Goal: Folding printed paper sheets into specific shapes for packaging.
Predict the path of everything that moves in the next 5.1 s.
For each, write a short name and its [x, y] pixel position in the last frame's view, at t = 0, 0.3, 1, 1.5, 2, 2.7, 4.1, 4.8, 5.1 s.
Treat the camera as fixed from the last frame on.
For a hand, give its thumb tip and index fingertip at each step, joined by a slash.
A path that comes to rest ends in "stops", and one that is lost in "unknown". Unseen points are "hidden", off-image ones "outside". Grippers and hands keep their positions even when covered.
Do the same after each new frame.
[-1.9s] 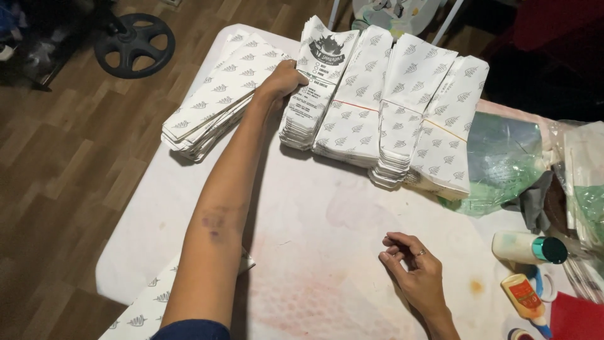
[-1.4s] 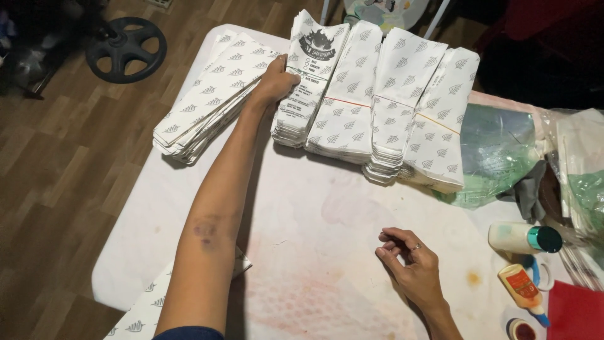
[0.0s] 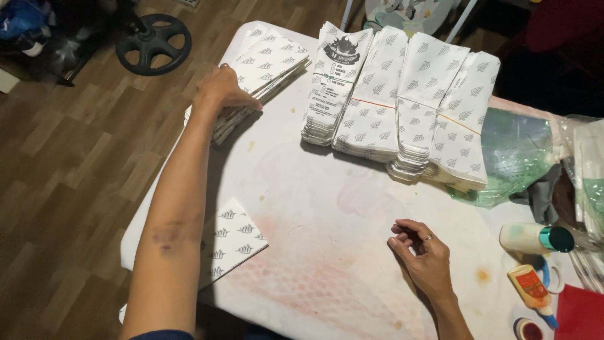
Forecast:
green-banded bundle of printed paper sleeves: [334, 85] [334, 85] [338, 81] [328, 41] [333, 79] [336, 85] [332, 99] stops
large loose pile of leaf-print papers: [247, 83] [245, 86] [245, 86] [245, 86] [245, 86] [245, 86] [250, 80] [217, 125] [207, 164]
thin stack of leaf-print paper sleeves: [215, 250] [215, 250] [215, 250] [215, 250] [215, 250] [215, 250] [215, 250] [178, 288] [177, 302]
left hand: [263, 110]/[227, 79] [267, 106]/[259, 53] [333, 89]/[330, 94] [339, 80]/[342, 55] [335, 91]/[302, 73] [353, 74]/[345, 56] [249, 117]/[225, 96] [216, 161]/[194, 151] [203, 214]/[172, 177]
right hand: [392, 240]/[397, 225] [390, 241]/[396, 225] [392, 241]/[396, 226] [392, 243]/[396, 226] [392, 241]/[396, 226] [393, 243]/[397, 228] [395, 242]/[400, 224] [243, 240]/[263, 223] [241, 263]/[259, 239]

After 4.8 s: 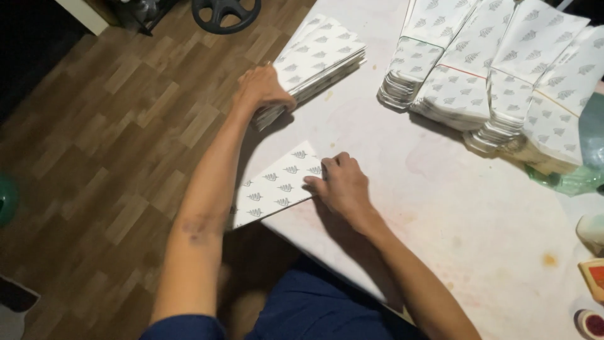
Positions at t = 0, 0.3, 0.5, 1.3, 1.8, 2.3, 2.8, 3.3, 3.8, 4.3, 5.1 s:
large loose pile of leaf-print papers: [297, 71] [284, 105] [290, 138] [349, 175] stops
thin stack of leaf-print paper sleeves: [269, 189] [266, 199] [312, 230] [463, 260] [482, 268] [452, 283] [424, 281] [320, 199] [472, 299] [338, 242] [453, 291]
left hand: [291, 105]/[273, 92] [277, 148]/[251, 112] [274, 181]/[255, 139] [394, 284]/[428, 233] [415, 277]/[419, 257] [380, 285]/[395, 260] [357, 290]/[372, 264] [275, 234]/[279, 200] [387, 302]/[407, 274] [283, 264]/[297, 235] [369, 290]/[391, 266]
right hand: [306, 180]/[325, 169] [300, 201]/[319, 184] [346, 240]/[354, 226] [480, 286]/[497, 277] [504, 302]/[508, 291] [489, 314]/[492, 305] [450, 306]/[458, 286] [522, 314]/[539, 305] [479, 314]/[497, 301] [527, 321]/[533, 307] [481, 317]/[495, 301]

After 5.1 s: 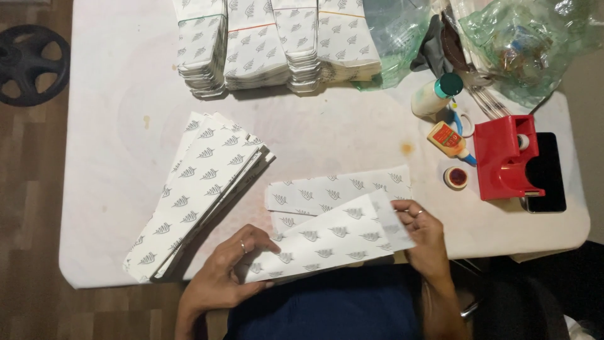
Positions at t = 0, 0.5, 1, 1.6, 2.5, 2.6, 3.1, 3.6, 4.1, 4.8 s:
thin stack of leaf-print paper sleeves: [321, 241] [224, 239] [321, 242] [208, 248] [213, 246] [189, 253] [338, 234] [347, 206] [349, 204] [353, 204]
left hand: [271, 281]/[274, 250] [191, 295]/[187, 268] [271, 279]/[274, 251] [160, 307]/[158, 275] [171, 299]/[170, 268] [145, 310]/[139, 273] [286, 271]/[287, 226] [326, 247]/[326, 194] [321, 233]/[341, 171] [341, 224]/[334, 182]
right hand: [385, 227]/[390, 206] [443, 195]/[444, 186] [382, 230]/[387, 203] [442, 197]/[441, 190] [425, 204]/[428, 201] [428, 204]/[426, 203] [378, 243]/[390, 213] [432, 196]/[446, 179] [386, 232]/[363, 173] [393, 211]/[399, 177]

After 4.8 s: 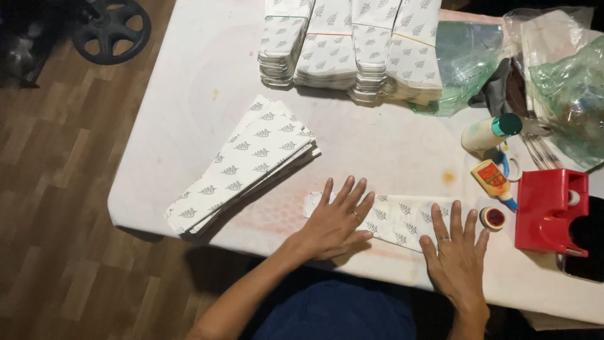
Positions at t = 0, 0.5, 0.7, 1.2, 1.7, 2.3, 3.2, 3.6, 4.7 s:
thin stack of leaf-print paper sleeves: hidden hidden [251, 165] [266, 164] [362, 241] [237, 223] [292, 244] [284, 247] [297, 252]
left hand: [372, 235]/[373, 194] [254, 197]/[215, 162] [253, 204]/[210, 165] [239, 214]/[223, 165] [319, 277]/[324, 213] [197, 265]/[202, 203] [248, 271]/[265, 216] [242, 279]/[257, 222] [253, 279]/[268, 224]
right hand: [424, 237]/[436, 206] [435, 244]/[455, 214] [434, 244]/[453, 215] [459, 241]/[476, 221] [413, 239]/[418, 231] [465, 245]/[472, 236] [455, 253]/[460, 242] [477, 239]/[473, 237] [444, 247]/[442, 243]

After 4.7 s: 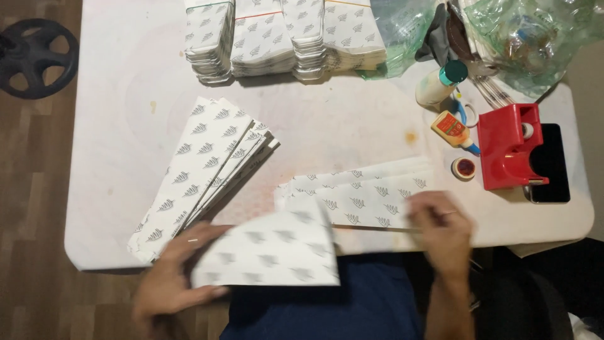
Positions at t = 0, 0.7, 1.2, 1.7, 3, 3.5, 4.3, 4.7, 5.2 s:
thin stack of leaf-print paper sleeves: [269, 250] [234, 249] [305, 259] [262, 250] [194, 244] [316, 253] [214, 246] [345, 228] hidden
left hand: [228, 290]/[232, 230] [193, 289]/[196, 231] [262, 286]/[272, 229] [223, 282]/[229, 230] [154, 290]/[149, 236] [273, 277]/[284, 219] [172, 288]/[174, 230] [303, 255]/[311, 198] [342, 242]/[357, 160]
right hand: [414, 206]/[411, 204] [425, 207]/[434, 191] [364, 234]/[367, 222] [414, 214]/[419, 203] [445, 194]/[447, 186] [373, 227]/[373, 217] [463, 189]/[464, 177] [403, 218]/[400, 213] [394, 228]/[404, 168]

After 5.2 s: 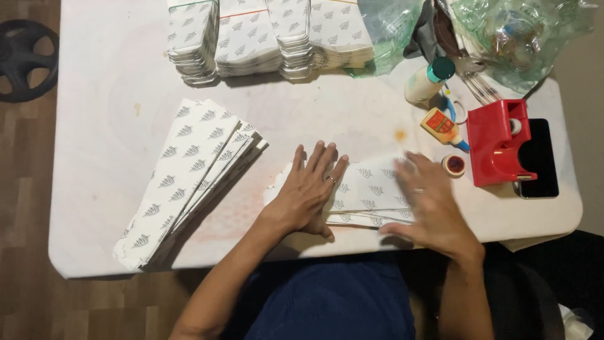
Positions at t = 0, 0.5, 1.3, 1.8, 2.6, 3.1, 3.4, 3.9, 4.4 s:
thin stack of leaf-print paper sleeves: hidden hidden hidden [185, 162] [304, 213] [314, 226] [193, 234] [306, 236] [262, 231]
left hand: [333, 241]/[346, 158] [322, 216]/[343, 161] [337, 203]/[334, 167] [200, 193]/[144, 172] [273, 254]/[268, 213] [278, 263]/[273, 213] [166, 288]/[153, 237] [276, 269]/[275, 222] [233, 270]/[226, 222]
right hand: [384, 225]/[393, 165] [385, 221]/[363, 164] [383, 200]/[390, 167] [397, 204]/[409, 169] [378, 199]/[375, 183] [387, 210]/[389, 198] [427, 195]/[432, 187] [363, 221]/[365, 213] [418, 197]/[419, 194]

